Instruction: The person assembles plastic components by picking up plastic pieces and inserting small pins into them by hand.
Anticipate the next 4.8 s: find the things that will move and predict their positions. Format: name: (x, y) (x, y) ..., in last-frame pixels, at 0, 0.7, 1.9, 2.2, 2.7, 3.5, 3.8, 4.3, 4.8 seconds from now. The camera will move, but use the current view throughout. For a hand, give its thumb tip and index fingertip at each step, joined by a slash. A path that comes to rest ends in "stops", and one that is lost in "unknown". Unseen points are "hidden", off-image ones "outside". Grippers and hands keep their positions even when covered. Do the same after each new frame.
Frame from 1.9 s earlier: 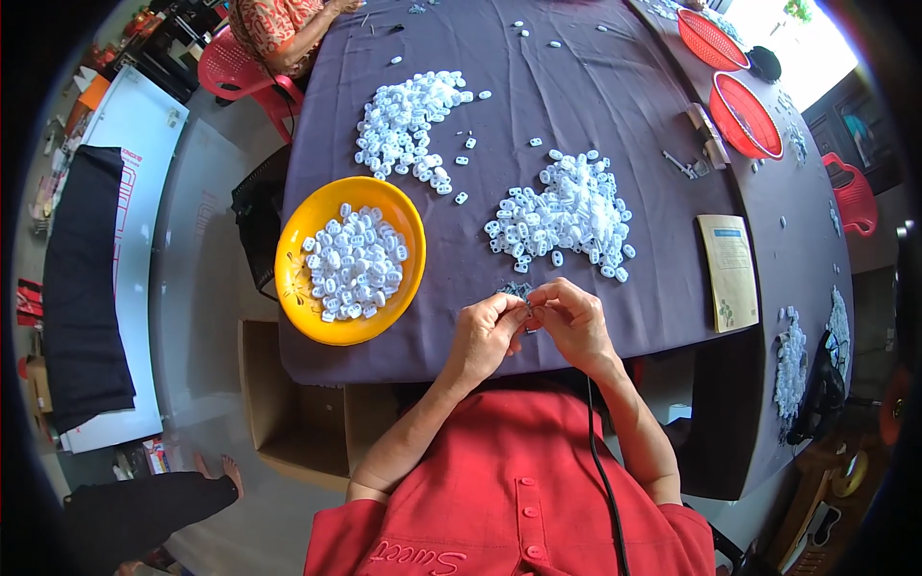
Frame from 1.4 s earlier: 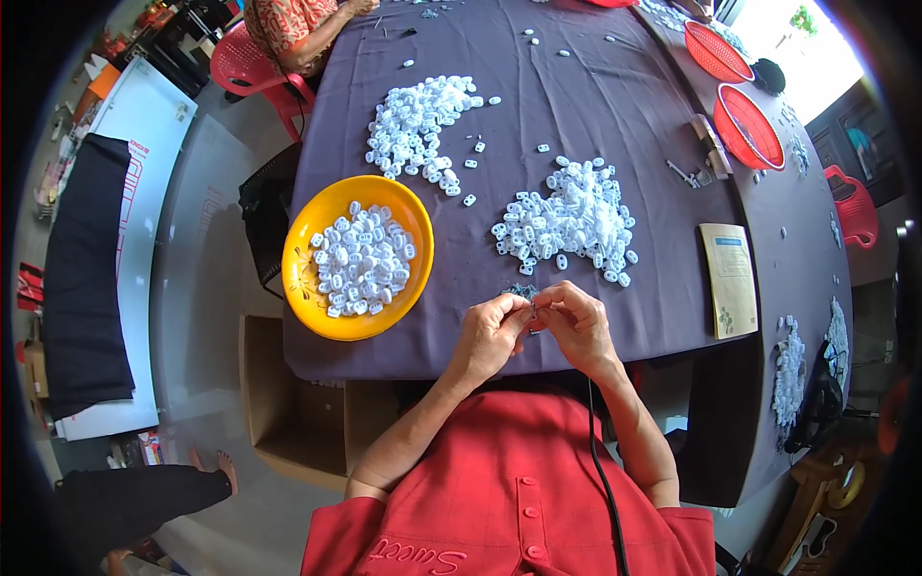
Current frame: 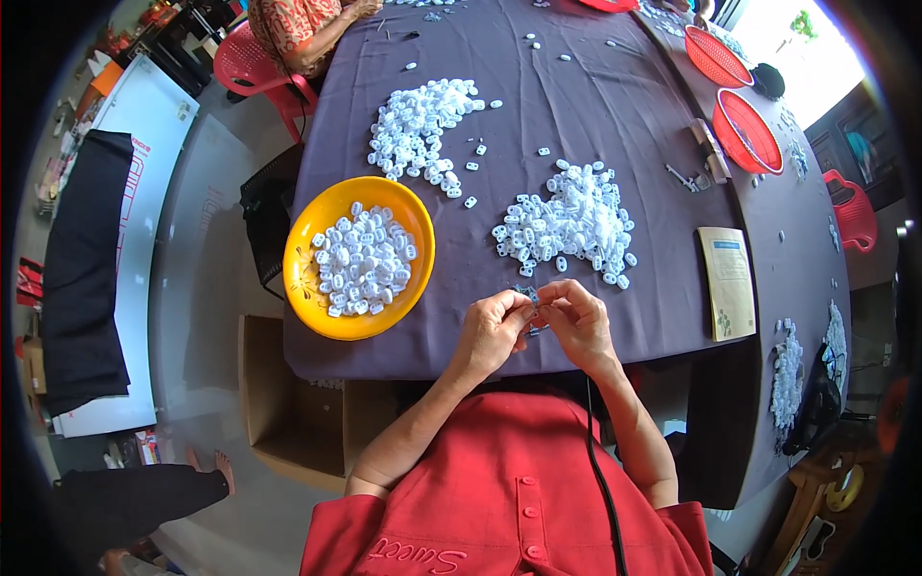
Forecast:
small metal pin: (537, 307) (535, 310) (534, 311) (534, 310) (531, 311) (528, 318) (528, 317) (528, 319) (519, 325)
left hand: (533, 305)/(535, 310) (530, 307)/(534, 310) (529, 309)/(534, 316) (529, 307)/(533, 315) (527, 310)/(531, 314) (523, 314)/(527, 319) (524, 316)/(527, 318) (525, 318)/(529, 319) (517, 327)/(524, 326)
right hand: (544, 308)/(542, 295) (544, 312)/(544, 298) (543, 313)/(542, 300) (542, 313)/(541, 301) (546, 312)/(540, 302) (543, 318)/(539, 313) (540, 319)/(541, 319) (537, 321)/(537, 320) (533, 328)/(531, 328)

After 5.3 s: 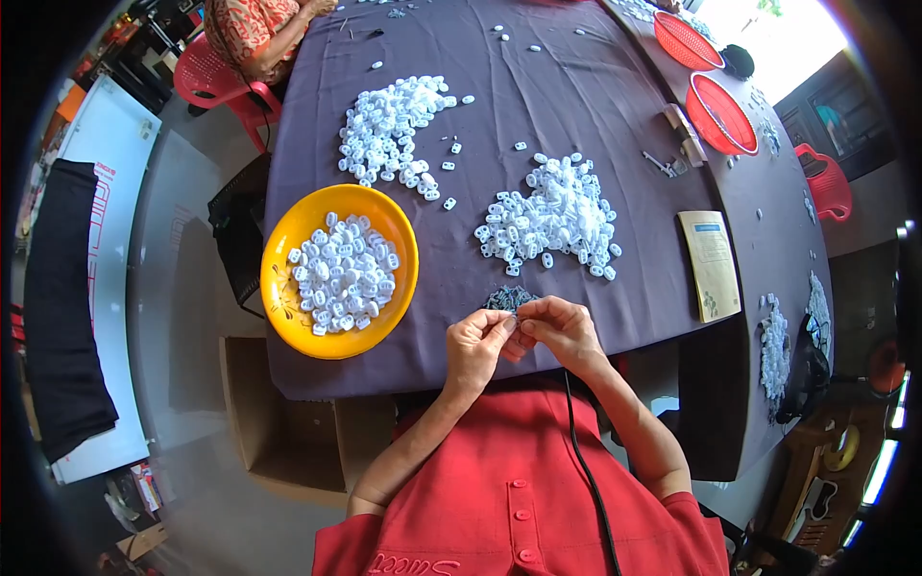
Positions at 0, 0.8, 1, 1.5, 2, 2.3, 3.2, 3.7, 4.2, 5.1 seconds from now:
white oval plastic piece: hidden hidden hidden hidden (545, 294) (537, 297) (531, 304) (525, 300) (525, 298) (532, 300)
left hand: (512, 317)/(518, 319) (504, 308)/(506, 310) (504, 308)/(505, 309) (506, 305)/(510, 306) (516, 309)/(518, 310) (517, 308)/(519, 310) (519, 309)/(520, 311) (518, 306)/(520, 306) (514, 305)/(520, 304) (528, 299)/(533, 299)
right hand: (524, 322)/(521, 320) (546, 266)/(552, 263) (541, 265)/(551, 261) (541, 305)/(540, 294) (548, 298)/(541, 292) (545, 301)/(537, 289) (538, 306)/(533, 294) (530, 306)/(525, 295) (532, 309)/(526, 289) (533, 312)/(531, 286)

